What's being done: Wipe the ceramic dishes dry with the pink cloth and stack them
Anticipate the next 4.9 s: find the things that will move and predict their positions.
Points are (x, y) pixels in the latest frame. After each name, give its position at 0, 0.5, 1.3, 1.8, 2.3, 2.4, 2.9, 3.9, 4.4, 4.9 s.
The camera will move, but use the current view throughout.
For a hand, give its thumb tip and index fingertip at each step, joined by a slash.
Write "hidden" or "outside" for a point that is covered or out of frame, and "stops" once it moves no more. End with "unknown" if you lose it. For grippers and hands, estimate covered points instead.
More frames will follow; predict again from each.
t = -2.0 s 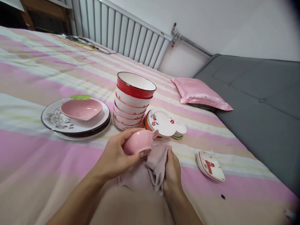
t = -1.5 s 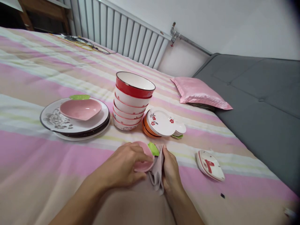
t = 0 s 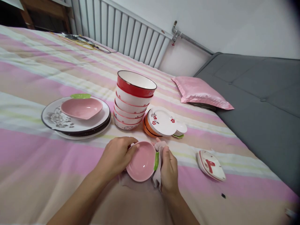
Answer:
pink peach-shaped bowl with green leaf: (142, 161) (143, 152) (151, 146) (140, 147) (146, 155) (144, 154) (143, 157) (146, 156) (142, 155) (139, 155)
pale pink cloth: (156, 175) (154, 174) (152, 177) (148, 176) (154, 180) (154, 179) (152, 182) (151, 184) (150, 182) (147, 184)
left hand: (138, 144)/(138, 150) (138, 138)/(139, 137) (157, 160)/(151, 127) (137, 140)/(140, 128) (142, 146)/(147, 130) (140, 147)/(143, 129) (144, 159)/(141, 132) (142, 146)/(148, 136) (139, 152)/(141, 130) (138, 158)/(136, 131)
right hand: (166, 146)/(158, 138) (161, 149)/(164, 137) (165, 143)/(152, 139) (160, 148)/(149, 143) (172, 149)/(157, 140) (168, 149)/(162, 139) (161, 156)/(159, 146) (167, 150)/(161, 140) (160, 153)/(154, 143) (157, 152)/(145, 143)

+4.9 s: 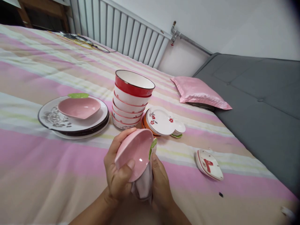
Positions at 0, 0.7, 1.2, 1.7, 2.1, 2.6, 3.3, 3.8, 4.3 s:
pink peach-shaped bowl with green leaf: (135, 154) (139, 152) (142, 157) (136, 164) (134, 170) (151, 147) (149, 143) (147, 142) (152, 146)
pale pink cloth: (144, 184) (147, 181) (149, 177) (150, 167) (148, 170) (153, 176) (155, 176) (155, 173) (152, 172)
left hand: (135, 157)/(133, 130) (133, 144)/(140, 131) (141, 151)/(150, 136) (139, 156)/(151, 148) (143, 152)/(146, 157) (163, 184)/(147, 126) (158, 171)/(148, 123) (156, 168)/(147, 123) (158, 177)/(154, 129)
right hand: (154, 151)/(143, 142) (156, 150)/(149, 147) (151, 153)/(147, 155) (149, 154)/(146, 157) (147, 156)/(145, 161) (159, 145)/(150, 146) (163, 144)/(145, 143) (161, 146)/(156, 141) (152, 150)/(146, 149)

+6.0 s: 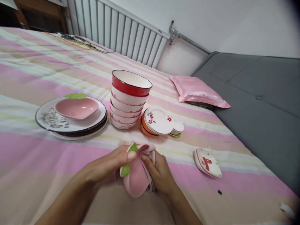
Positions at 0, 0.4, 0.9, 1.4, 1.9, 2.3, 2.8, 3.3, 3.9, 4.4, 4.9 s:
pink peach-shaped bowl with green leaf: (136, 171) (139, 166) (145, 150) (141, 154) (139, 160) (146, 157) (147, 155) (147, 159) (140, 156) (136, 167) (140, 160)
pale pink cloth: (150, 171) (150, 168) (149, 172) (149, 176) (149, 176) (155, 168) (154, 172) (157, 176) (151, 177) (148, 172) (149, 172)
right hand: (143, 156)/(140, 154) (146, 152)/(142, 152) (149, 147)/(143, 146) (146, 151)/(141, 149) (145, 151)/(141, 155) (156, 145)/(148, 147) (158, 145)/(148, 142) (164, 142)/(150, 142) (156, 146)/(149, 154) (146, 153)/(142, 160) (149, 149)/(144, 155)

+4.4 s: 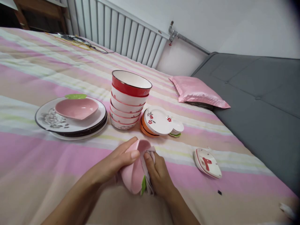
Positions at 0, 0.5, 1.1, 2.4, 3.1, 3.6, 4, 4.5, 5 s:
pink peach-shaped bowl with green leaf: (135, 167) (140, 161) (143, 147) (138, 169) (141, 148) (138, 154) (136, 163) (137, 166) (144, 151)
pale pink cloth: (148, 173) (149, 172) (149, 179) (150, 175) (147, 176) (147, 177) (146, 177) (148, 176) hidden
left hand: (137, 150)/(145, 146) (143, 145)/(149, 141) (152, 164)/(148, 129) (137, 141)/(150, 150) (146, 162)/(148, 132) (141, 160)/(149, 133) (145, 159)/(148, 155) (142, 151)/(150, 148) (155, 177)/(148, 133)
right hand: (146, 154)/(142, 161) (149, 150)/(144, 155) (150, 148)/(142, 152) (146, 152)/(143, 160) (149, 148)/(144, 154) (145, 153)/(145, 161) (143, 155)/(142, 163) (144, 152)/(143, 158) unknown

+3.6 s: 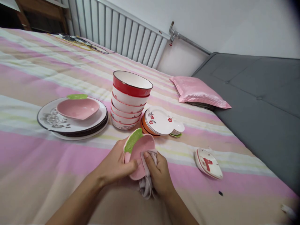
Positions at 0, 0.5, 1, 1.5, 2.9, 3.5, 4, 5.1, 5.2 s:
pink peach-shaped bowl with green leaf: (139, 154) (137, 163) (138, 166) (145, 151) (143, 151) (145, 162) (145, 162) (142, 166) (142, 167)
pale pink cloth: (148, 177) (147, 177) (149, 176) hidden (159, 165) (167, 161) (161, 157) (153, 157) (152, 157)
left hand: (143, 160)/(150, 133) (146, 159)/(149, 155) (144, 151)/(151, 148) (156, 177)/(149, 134) (150, 153)/(145, 135) (148, 158)/(151, 141) (150, 163)/(148, 145) (144, 156)/(150, 143) (145, 157)/(150, 147)

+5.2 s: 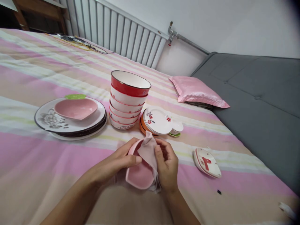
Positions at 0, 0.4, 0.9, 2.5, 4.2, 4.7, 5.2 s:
pink peach-shaped bowl with green leaf: (140, 167) (138, 171) (141, 144) (142, 152) (149, 146) (152, 147) (151, 150)
pale pink cloth: (150, 156) (148, 159) (144, 173) (148, 172) (148, 172) (144, 171) (145, 177)
left hand: (143, 156)/(149, 146) (144, 163)/(149, 151) (143, 144)/(144, 132) (144, 149)/(146, 137) (146, 161)/(146, 133) (157, 180)/(153, 141) (154, 190)/(151, 131)
right hand: (157, 147)/(155, 141) (148, 150)/(148, 149) (156, 144)/(151, 137) (150, 148)/(146, 144) (154, 146)/(152, 142) (151, 147)/(149, 140) (147, 149)/(144, 140)

